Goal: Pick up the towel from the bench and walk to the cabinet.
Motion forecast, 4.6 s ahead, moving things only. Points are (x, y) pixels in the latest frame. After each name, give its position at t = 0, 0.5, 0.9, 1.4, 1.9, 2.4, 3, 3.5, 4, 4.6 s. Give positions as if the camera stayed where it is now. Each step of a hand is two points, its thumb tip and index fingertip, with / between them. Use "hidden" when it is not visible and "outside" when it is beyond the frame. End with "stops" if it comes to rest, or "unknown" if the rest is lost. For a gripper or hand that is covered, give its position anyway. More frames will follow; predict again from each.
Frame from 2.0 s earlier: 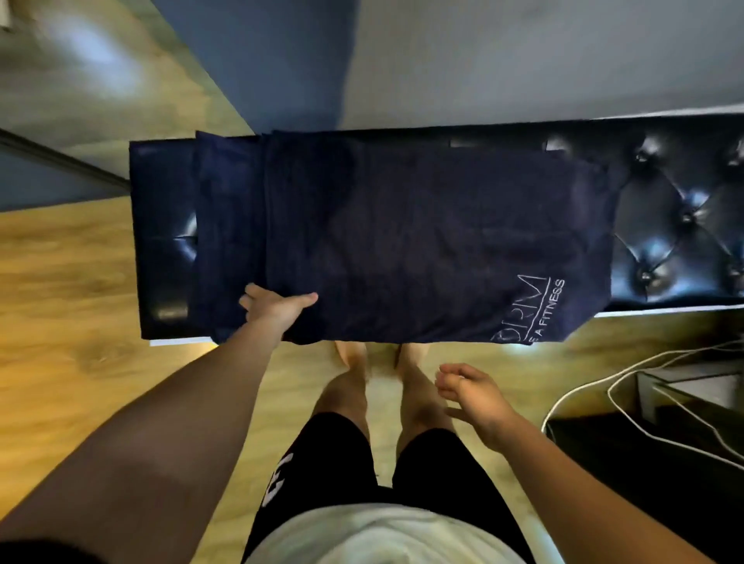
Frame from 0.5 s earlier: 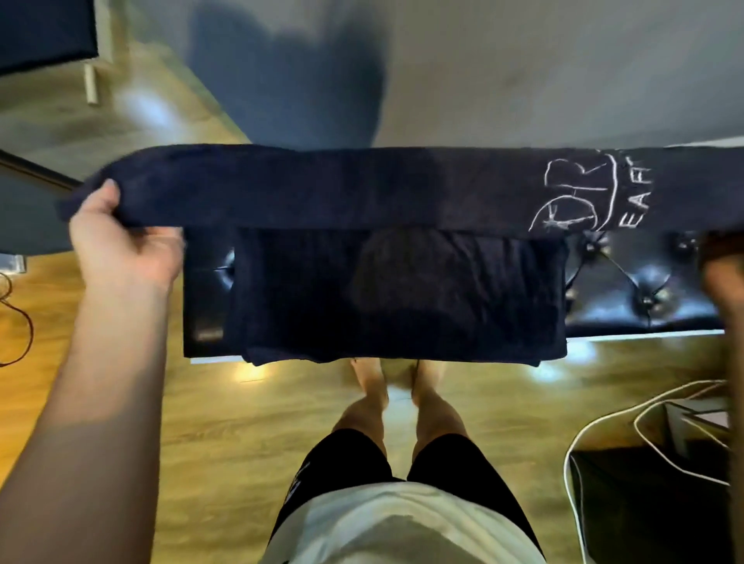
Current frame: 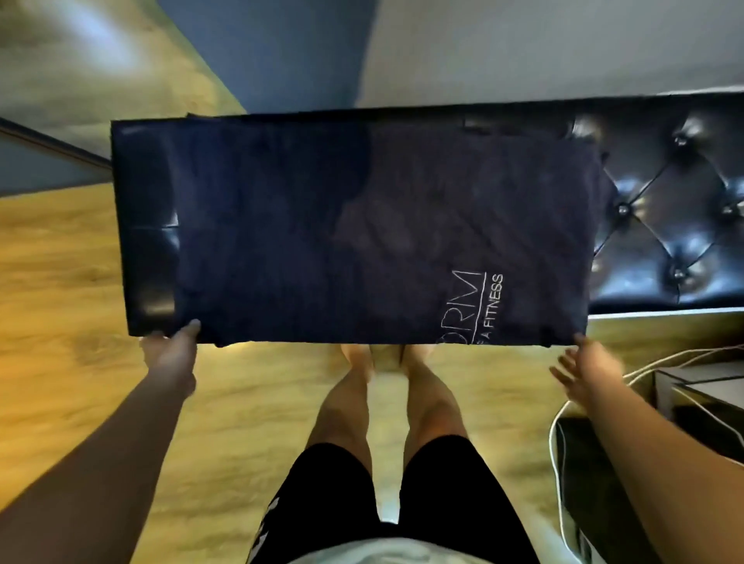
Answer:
navy towel with white logo: (386, 235) (390, 229) (388, 230) (389, 237) (306, 466) outside outside outside outside outside
left hand: (191, 314)/(172, 317) (214, 244)/(188, 247) (228, 247)/(225, 258) (225, 252)/(226, 256) outside/(190, 554) outside outside outside outside outside
right hand: (577, 321)/(585, 325) (541, 241)/(568, 247) (534, 251)/(535, 270) (545, 253)/(555, 240) (459, 344)/(446, 287) outside outside outside outside outside

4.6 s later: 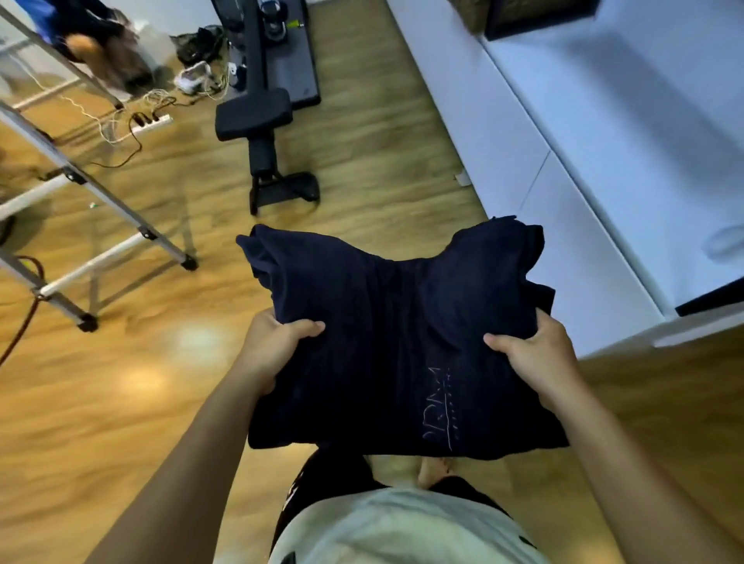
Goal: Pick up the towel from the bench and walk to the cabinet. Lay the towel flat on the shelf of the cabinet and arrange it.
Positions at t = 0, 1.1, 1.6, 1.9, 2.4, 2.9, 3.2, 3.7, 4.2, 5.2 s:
navy towel with white logo: (401, 351) (527, 63) (564, 49) (578, 59) (598, 74) (603, 69) (602, 55) (596, 46) (590, 38) outside
left hand: (324, 315)/(317, 305) (493, 11)/(494, 9) outside unknown
right hand: (486, 328)/(499, 300) (583, 95)/(607, 94) (639, 96)/(657, 111) unknown

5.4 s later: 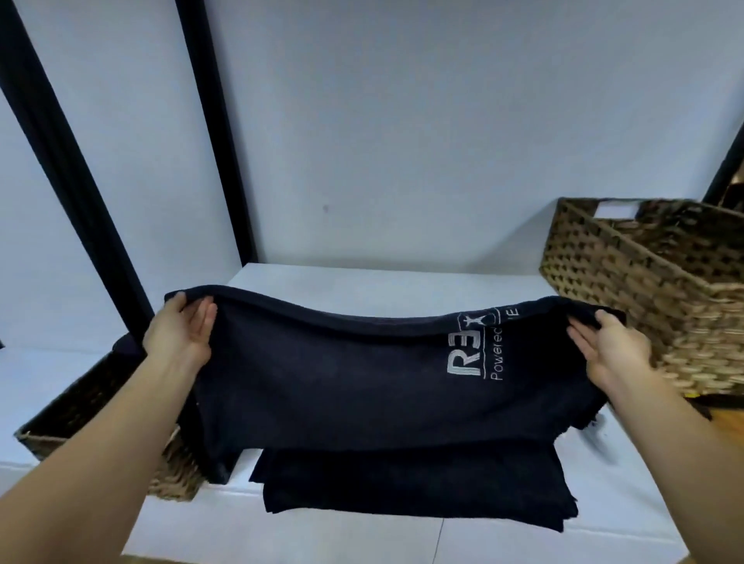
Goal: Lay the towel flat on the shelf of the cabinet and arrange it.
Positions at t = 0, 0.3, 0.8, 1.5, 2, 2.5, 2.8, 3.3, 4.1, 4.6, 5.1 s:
navy towel with white logo: (389, 378) (399, 365) (394, 342) (376, 336) (408, 323) (418, 315) (426, 311) (412, 313) (420, 318) stops
left hand: (192, 299)/(197, 296) (233, 298)/(232, 295) (260, 260)/(258, 262) (382, 285)/(381, 274) (405, 286)/(397, 271) (555, 402)/(568, 349) (544, 350)/(544, 350) (518, 304)/(513, 317) (580, 367)/(578, 352) (591, 370)/(584, 367) (597, 361)/(603, 356)
right hand: (590, 313)/(592, 314) (505, 333)/(511, 316) (482, 292)/(489, 280) (480, 284)/(477, 275) (487, 317)/(492, 303) (579, 373)/(583, 359) (588, 373)/(583, 356) (571, 378)/(576, 364) (591, 405)/(597, 374) (605, 406)/(607, 376) (609, 410)/(598, 385)

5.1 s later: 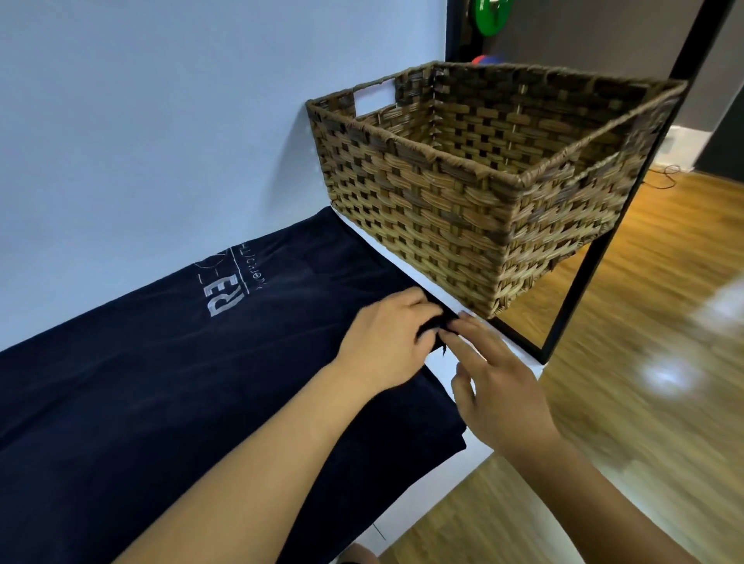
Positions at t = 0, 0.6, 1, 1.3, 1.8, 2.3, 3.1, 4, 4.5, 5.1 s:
navy towel with white logo: (180, 395) (138, 417) (121, 418) (145, 406) (149, 405) (161, 398) (185, 386) (187, 387) (187, 393) (166, 395)
left hand: (432, 313)/(434, 300) (291, 421)/(291, 390) outside/(64, 516) outside outside (15, 483)/outside (130, 382)/(106, 349) (95, 355)/(80, 332) (61, 366)/(42, 346) (7, 400)/outside
right hand: (466, 364)/(443, 335) (384, 367)/(376, 332) (360, 350)/(347, 315) (346, 378)/(311, 357) (379, 393)/(343, 383) (270, 303)/(286, 274) (204, 288)/(220, 259) (147, 334)/(148, 302) (172, 317)/(176, 286) (159, 350)/(168, 310)

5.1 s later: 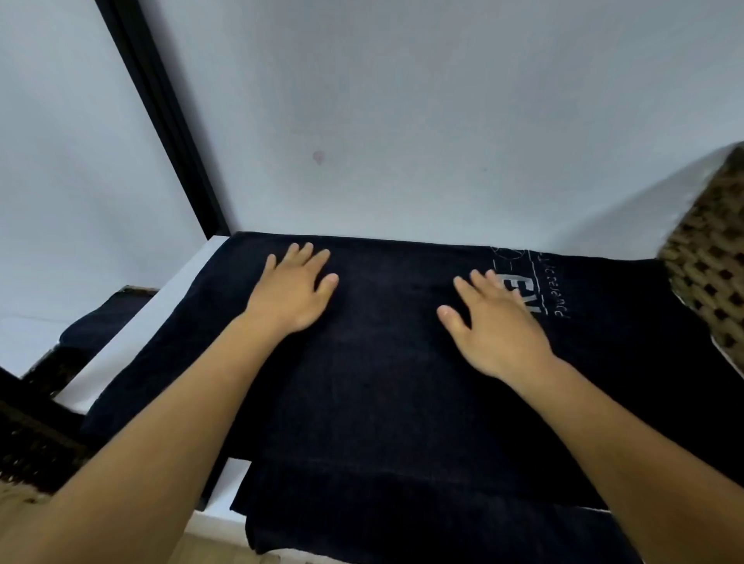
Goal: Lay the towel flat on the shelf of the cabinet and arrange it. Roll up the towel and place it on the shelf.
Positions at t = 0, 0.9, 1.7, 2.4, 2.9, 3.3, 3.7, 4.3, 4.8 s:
navy towel with white logo: (418, 349) (425, 355) (460, 364) (447, 363) (465, 353) (454, 334) (461, 339) (474, 338) (472, 356)
left hand: (335, 281)/(327, 255) (426, 341)/(410, 298) (671, 342)/(656, 303) (649, 337)/(633, 294) (668, 306)/(652, 275) (643, 289)/(644, 270) (641, 289)/(650, 283) (641, 280)/(652, 266) (617, 267)/(631, 264)
right hand: (443, 314)/(456, 281) (555, 371)/(564, 324) (685, 454)/(682, 423) (690, 482)/(690, 451) (713, 466)/(714, 423) (734, 495)/(738, 471) outside outside outside

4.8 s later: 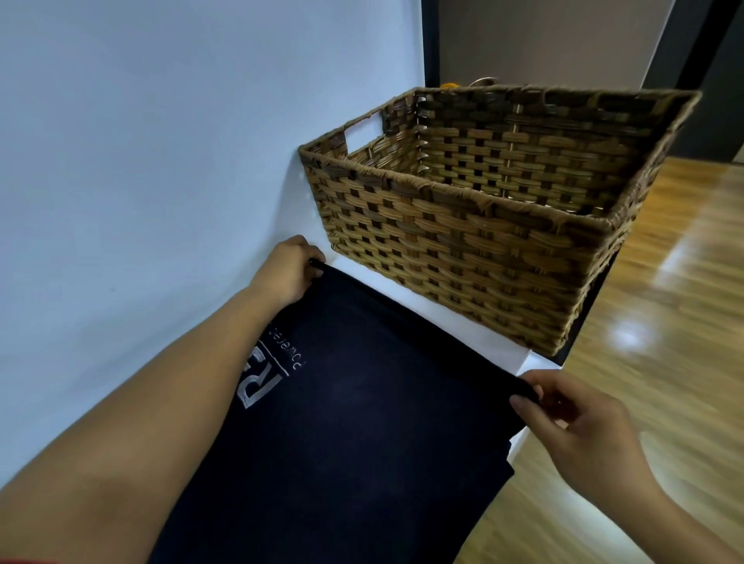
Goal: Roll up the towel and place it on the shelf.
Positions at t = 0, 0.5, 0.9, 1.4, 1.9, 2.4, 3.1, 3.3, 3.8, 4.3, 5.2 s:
navy towel with white logo: (262, 471) (264, 469) (259, 475) (248, 475) (252, 469) (244, 464) (266, 461) (257, 469) (249, 471) (251, 466) (264, 465)
left hand: (313, 273)/(320, 263) (299, 268)/(303, 265) (310, 271)/(313, 267) (317, 272)/(310, 282) (327, 274)/(336, 250) (316, 286)/(333, 279) (302, 281)/(311, 276) (298, 286)/(310, 279) (323, 286)/(307, 283) (326, 292)/(352, 287) (298, 295)/(308, 295)
right hand: (514, 394)/(512, 397) (529, 400)/(509, 389) (509, 414)/(490, 409) (488, 393)/(490, 422) (484, 401)/(492, 385) (480, 403)/(479, 392) (504, 398)/(489, 390) (505, 405)/(484, 400) (453, 383)/(482, 414) (453, 390)/(464, 373) (471, 391)/(458, 396)

